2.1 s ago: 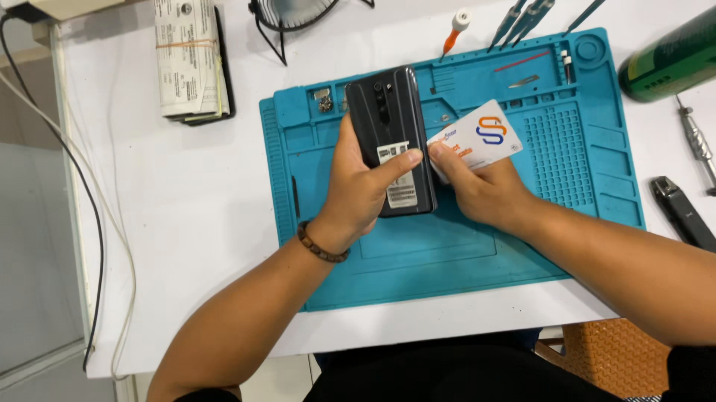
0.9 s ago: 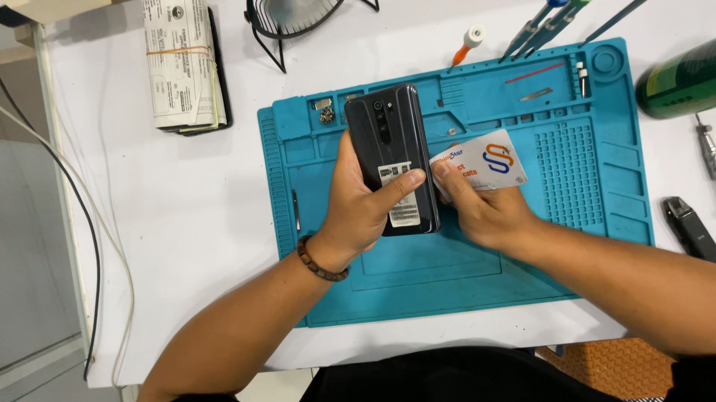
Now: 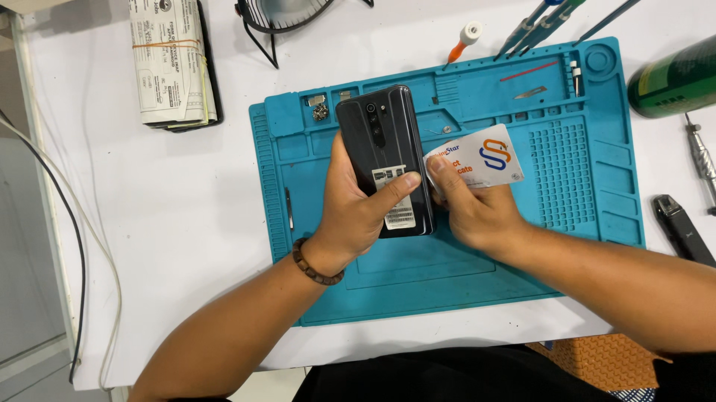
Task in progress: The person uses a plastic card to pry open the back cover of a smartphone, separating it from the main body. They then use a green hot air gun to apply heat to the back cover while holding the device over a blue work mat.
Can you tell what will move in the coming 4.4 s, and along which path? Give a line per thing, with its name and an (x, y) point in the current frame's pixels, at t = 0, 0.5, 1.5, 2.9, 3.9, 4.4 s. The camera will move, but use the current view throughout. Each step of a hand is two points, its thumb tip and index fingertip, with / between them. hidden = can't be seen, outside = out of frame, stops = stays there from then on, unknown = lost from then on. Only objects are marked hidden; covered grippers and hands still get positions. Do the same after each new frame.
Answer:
black smartphone body: (386, 162) (386, 165) (386, 164) (397, 165) stops
black phone back cover: (386, 162) (386, 165) (386, 164) (397, 165) stops
white plastic card with logo: (474, 160) (478, 163) (477, 163) (485, 155) stops
left hand: (415, 176)/(379, 126) (413, 171)/(384, 123) (410, 167)/(383, 126) (419, 171)/(394, 129) (423, 168)/(398, 137) (420, 169)/(398, 136)
right hand: (435, 155)/(433, 198) (433, 171)/(437, 202) (433, 159)/(434, 195) (433, 154)/(432, 186) (438, 154)/(432, 177) (436, 151)/(432, 179)

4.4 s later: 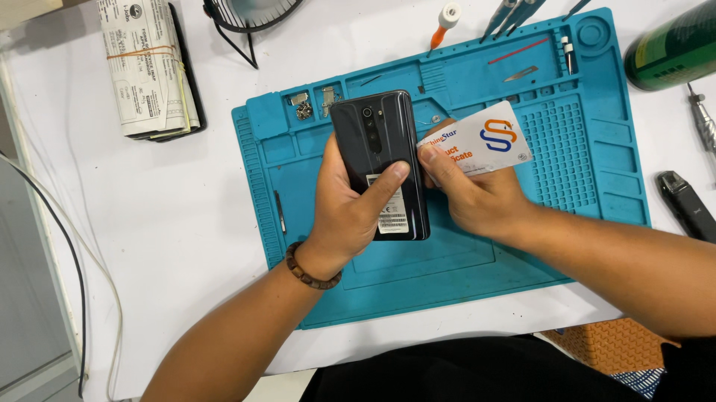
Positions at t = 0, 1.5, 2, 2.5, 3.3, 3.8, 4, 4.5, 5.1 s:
black smartphone body: (380, 166) (385, 169) (386, 171) (389, 174) (396, 176) (397, 180) (401, 182) (407, 184) (415, 188)
black phone back cover: (380, 166) (385, 169) (386, 171) (389, 174) (396, 176) (397, 180) (401, 182) (407, 184) (415, 188)
white plastic card with logo: (475, 142) (483, 137) (484, 137) (487, 136) (497, 130) (500, 123) (508, 121) (516, 114) (523, 108)
left hand: (403, 164)/(378, 131) (406, 174)/(382, 132) (409, 173)/(385, 135) (409, 174)/(385, 134) (414, 179)/(392, 139) (417, 181)/(396, 141) (422, 183)/(403, 142) (425, 190)/(410, 148) (430, 199)/(417, 151)
right hand: (421, 143)/(419, 173) (430, 136)/(424, 166) (433, 136)/(424, 161) (433, 135)/(425, 158) (442, 128)/(432, 152) (447, 123)/(437, 145) (449, 124)/(438, 144) (467, 110)/(452, 133) (456, 113)/(462, 139)

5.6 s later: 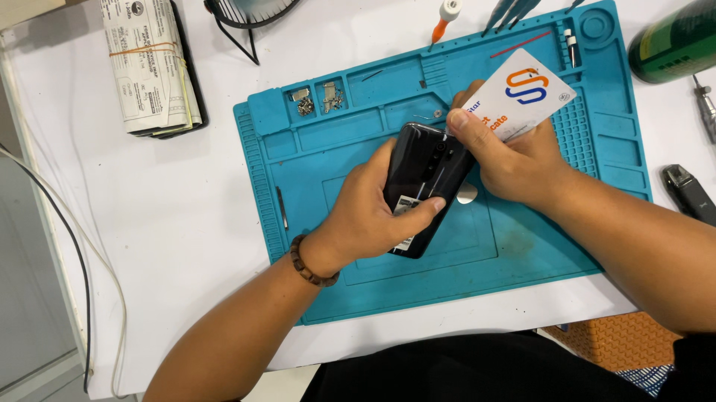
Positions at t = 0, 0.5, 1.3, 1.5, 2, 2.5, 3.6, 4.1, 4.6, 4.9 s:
black smartphone body: (424, 188) (426, 193) (428, 199) (428, 198) (431, 200) (434, 206) (425, 207) (421, 208) stops
black phone back cover: (424, 188) (427, 193) (429, 198) (429, 198) (431, 200) (435, 205) (428, 208) stops
white plastic card with logo: (515, 99) (511, 100) (494, 102) (493, 102) (491, 102) (483, 108) (473, 93) (488, 104) (494, 111) (499, 121)
left hand: (436, 199)/(427, 162) (440, 199)/(428, 174) (440, 208)/(427, 183) (441, 208)/(428, 182) (440, 210)/(430, 183) (444, 216)/(433, 187) (412, 169)/(448, 154) (411, 175)/(456, 151) (411, 176)/(458, 161) (409, 175)/(451, 154)
right hand: (452, 110)/(453, 132) (447, 114)/(448, 137) (437, 122)/(441, 147) (437, 124)/(439, 148) (438, 121)/(444, 149) (431, 128)/(446, 154) (442, 132)/(445, 127) (452, 151)/(455, 138) (452, 156)/(455, 141) (450, 158)/(457, 144)

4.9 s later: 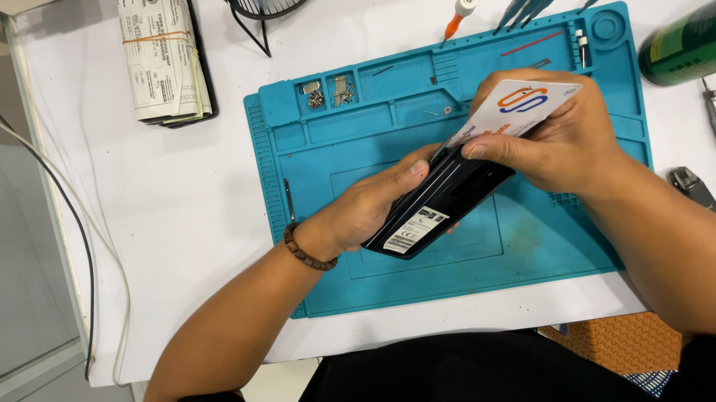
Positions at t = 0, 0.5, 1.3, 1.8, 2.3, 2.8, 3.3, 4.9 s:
black smartphone body: (430, 195) (419, 182) (354, 127) (356, 133) (350, 177) (353, 193) (348, 187) (348, 187)
black phone back cover: (437, 201) (441, 198) (517, 145) (453, 196) (463, 192) stops
white plastic card with logo: (512, 114) (514, 102) (652, 127) (488, 279) (524, 181) (565, 149) (525, 241) (511, 237)
left hand: (420, 166)/(461, 148) (421, 163)/(460, 142) (300, 110)/(369, 89) (316, 116)/(369, 96) (332, 144)/(338, 117) (363, 182)/(331, 153) (495, 259)/(476, 191) (507, 244)/(501, 230)
right hand: (462, 150)/(469, 136) (469, 144)/(474, 128) (583, 128)/(613, 139) (472, 271)/(460, 254) (515, 186)/(498, 198) (564, 186)/(570, 155) (549, 254)/(532, 223) unknown

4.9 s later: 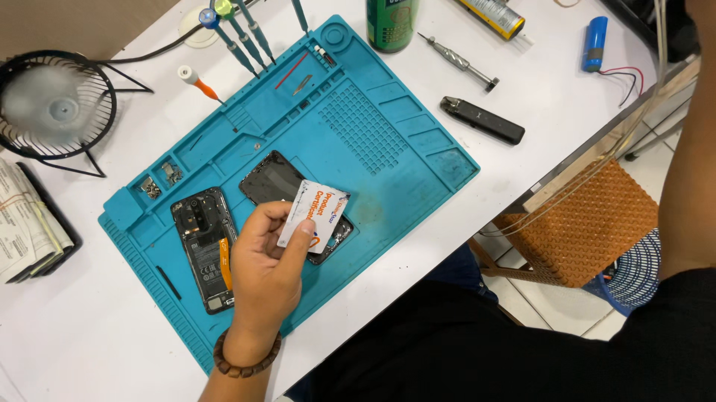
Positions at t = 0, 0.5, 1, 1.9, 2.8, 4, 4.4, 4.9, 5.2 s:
white plastic card with logo: (313, 217) (312, 214) (272, 205) (264, 207) (261, 212) (264, 217) (266, 216) (272, 216) (275, 218)
green tool with metal rod: hidden hidden (425, 174) (368, 188) (368, 191) (369, 194) (368, 194) (363, 204) (361, 198)
left hand: (308, 224)/(306, 215) (305, 217)/(300, 215) (243, 225)/(239, 240) (229, 230)/(228, 237) (223, 233)/(220, 218) (224, 233)/(225, 214) (223, 235)/(227, 215) (230, 235)/(237, 211) (232, 237)/(241, 216)

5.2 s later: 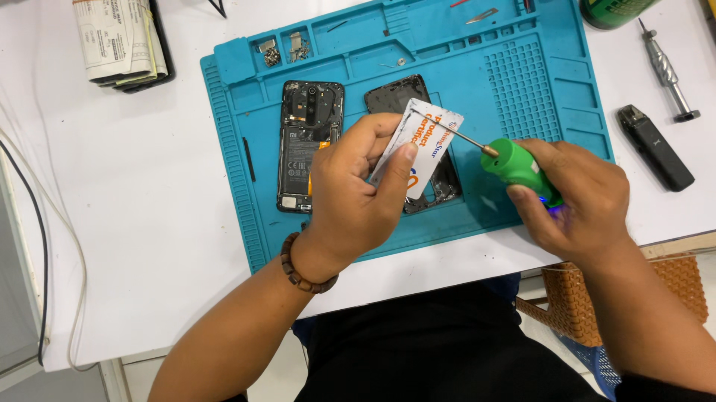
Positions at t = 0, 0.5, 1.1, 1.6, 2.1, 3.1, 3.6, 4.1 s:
black phone back cover: (439, 176) (439, 176) (439, 176) (439, 176) (450, 152) (276, 88) (177, 10) (151, 28)
white plastic card with logo: (416, 147) (420, 147) (495, 85) (507, 83) stops
green tool with metal rod: (520, 171) (516, 179) (608, 148) (597, 150) (590, 147) (496, 176) (439, 136) (436, 146)
left hand: (410, 146)/(415, 128) (420, 148)/(423, 127) (483, 90)/(489, 72) (419, 139)/(389, 59) (425, 141)/(408, 43) (288, 108)/(278, 87) (207, 68)/(182, 45) (191, 84)/(163, 62)
right hand: (512, 181)/(512, 148) (510, 188)/(512, 153) (615, 155)/(605, 119) (601, 162)/(598, 119) (595, 157)/(586, 120) (492, 194)/(488, 151) (442, 155)/(438, 118) (436, 166)/(425, 127)

